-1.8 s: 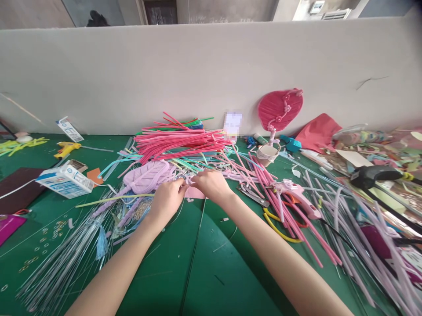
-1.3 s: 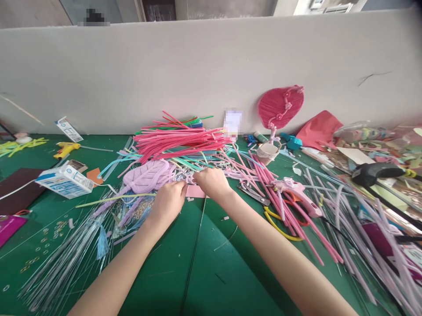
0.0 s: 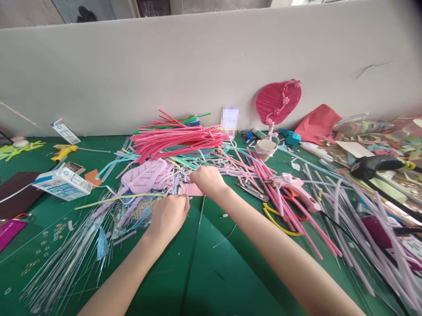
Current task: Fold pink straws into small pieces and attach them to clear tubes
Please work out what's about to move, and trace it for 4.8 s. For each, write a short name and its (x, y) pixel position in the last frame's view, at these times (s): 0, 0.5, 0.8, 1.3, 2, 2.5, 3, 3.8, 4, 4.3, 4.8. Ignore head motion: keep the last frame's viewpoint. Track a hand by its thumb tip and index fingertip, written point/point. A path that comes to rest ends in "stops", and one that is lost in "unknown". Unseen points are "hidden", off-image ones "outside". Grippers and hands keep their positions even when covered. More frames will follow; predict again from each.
thin clear tube: hidden (184, 204) (181, 217) (180, 179) (235, 181) (234, 203) (226, 194) (260, 212) (259, 218) (260, 232) (258, 228)
left hand: (185, 200)/(182, 210) (190, 212)/(184, 213) (176, 214)/(185, 215) (179, 181)/(179, 185) (214, 202)/(210, 207) (214, 207)/(213, 215) (212, 204)/(210, 214) (204, 201)/(196, 216) (201, 200)/(197, 211) stops
right hand: (195, 178)/(196, 181) (193, 182)/(193, 186) (191, 187)/(191, 193) (204, 165)/(197, 156) (207, 194)/(206, 190) (214, 192)/(215, 181) (208, 199)/(210, 191) (209, 192)/(207, 192) (207, 196)/(205, 196) (204, 198)/(203, 201) (206, 197)/(205, 201)

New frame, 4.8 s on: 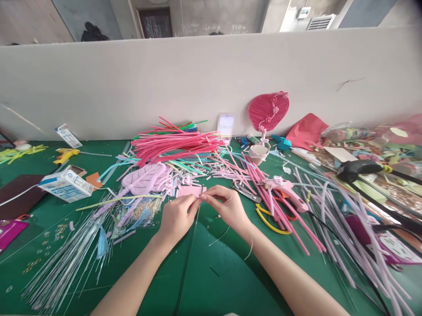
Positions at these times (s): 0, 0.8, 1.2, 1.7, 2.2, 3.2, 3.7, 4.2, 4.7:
thin clear tube: (249, 225) (243, 203) (240, 219) (234, 221) (229, 204) (232, 221) (220, 213) (216, 208) (211, 196)
left hand: (199, 200)/(195, 210) (201, 201)/(201, 203) (199, 201)/(200, 203) (200, 200)/(199, 203) (202, 201)/(200, 203) (201, 199)/(204, 203) (206, 201)/(209, 203) (205, 200)/(207, 200) (207, 202)/(206, 204)
right hand: (202, 196)/(201, 200) (202, 197)/(201, 201) (203, 197)/(200, 200) (203, 198)/(200, 201) (203, 199)/(201, 202) (202, 200)/(200, 200) (210, 194)/(202, 195) (206, 195)/(202, 198) (209, 191)/(205, 193)

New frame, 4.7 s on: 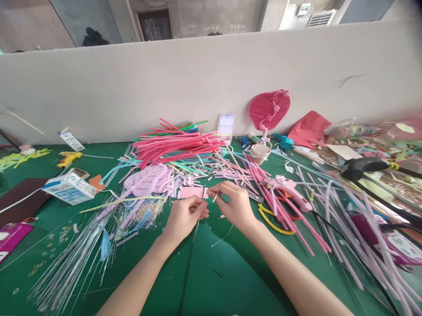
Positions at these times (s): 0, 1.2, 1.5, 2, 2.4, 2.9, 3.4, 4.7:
thin clear tube: (212, 197) (205, 225) (193, 230) (197, 230) (193, 231) (198, 227) (178, 213) (182, 221)
small folded pink straw piece: (207, 192) (207, 192) (204, 197) (207, 192) (206, 193) (215, 185) (229, 175) hidden
left hand: (209, 203)/(208, 205) (209, 204)/(204, 217) (207, 203)/(207, 207) (208, 203)/(204, 211) (206, 201)/(200, 212) (204, 201)/(198, 213) (185, 191)/(183, 199) (184, 233)/(186, 208)
right hand: (210, 192)/(206, 194) (209, 192)/(208, 193) (206, 196)/(206, 198) (210, 192)/(209, 194) (210, 191)/(209, 193) (218, 184)/(215, 187) (230, 176)/(229, 183) (212, 197)/(212, 189)

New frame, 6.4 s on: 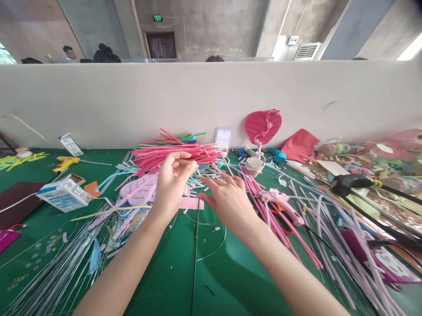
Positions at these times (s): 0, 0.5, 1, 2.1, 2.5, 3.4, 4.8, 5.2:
thin clear tube: (190, 176) (195, 169) (200, 172) (195, 170) (202, 160) (183, 172) (174, 227) (176, 228)
left hand: (197, 162)/(190, 157) (201, 157)/(194, 154) (203, 162)/(201, 168) (199, 157)/(196, 164) (202, 160)/(198, 167) (173, 155)/(179, 157) (191, 195)/(190, 199) (179, 204)/(179, 204)
right hand: (200, 194)/(200, 180) (187, 172)/(181, 177) (196, 172)/(193, 179) (191, 177)/(189, 180) (192, 174)/(189, 181) (191, 175)/(184, 184) (201, 199)/(201, 203) (205, 194)/(207, 200)

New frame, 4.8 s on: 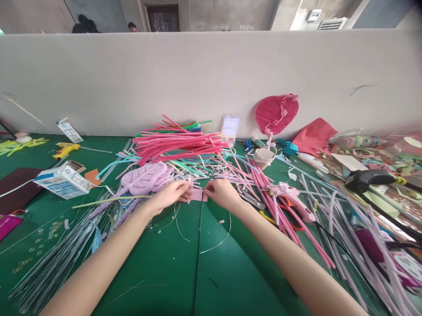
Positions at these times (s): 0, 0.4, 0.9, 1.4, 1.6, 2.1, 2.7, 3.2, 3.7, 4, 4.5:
thin clear tube: (176, 219) (178, 220) (176, 216) (186, 198) (197, 180) (224, 192) (223, 204) (218, 200) (222, 200) (227, 202) (222, 201)
left hand: (195, 186)/(194, 191) (182, 196)/(182, 195) (198, 184)/(197, 192) (204, 172)/(206, 174) (200, 167)/(203, 169) (205, 180)/(211, 178) (205, 177)/(208, 177) (202, 170)/(204, 170) (206, 172)/(208, 173) (203, 173)/(208, 173) (203, 167)/(208, 168)
right hand: (206, 191)/(205, 195) (209, 186)/(211, 192) (205, 188)/(205, 192) (210, 181)/(206, 188) (208, 189)/(205, 197) (221, 174)/(215, 192) (218, 185)/(206, 197) (219, 186)/(206, 199) (216, 181)/(209, 193) (220, 175)/(204, 184) (219, 180)/(213, 186)

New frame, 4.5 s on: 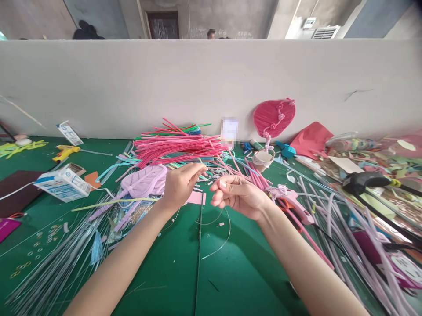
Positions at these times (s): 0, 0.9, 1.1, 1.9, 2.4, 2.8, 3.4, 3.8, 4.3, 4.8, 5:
thin clear tube: (222, 204) (225, 205) (227, 205) (231, 203) (231, 205) (226, 195) (237, 206) (240, 207) (229, 208) (186, 210) (176, 221)
left hand: (203, 170)/(208, 172) (207, 172)/(211, 175) (207, 170)/(209, 174) (198, 160)/(200, 166) (202, 166)/(204, 166) (201, 168)/(203, 172) (205, 172)/(200, 178) (207, 176)/(196, 185) (203, 170)/(193, 185) (205, 197)/(199, 202) (194, 201)/(185, 211)
right hand: (219, 183)/(213, 189) (221, 181)/(219, 186) (221, 181)/(220, 185) (227, 177)/(223, 181) (231, 176)/(228, 181) (223, 172)/(215, 173) (219, 176)/(215, 177) (217, 174)/(216, 176) (214, 175)/(210, 174) (203, 193)/(202, 197) (211, 196)/(209, 191)

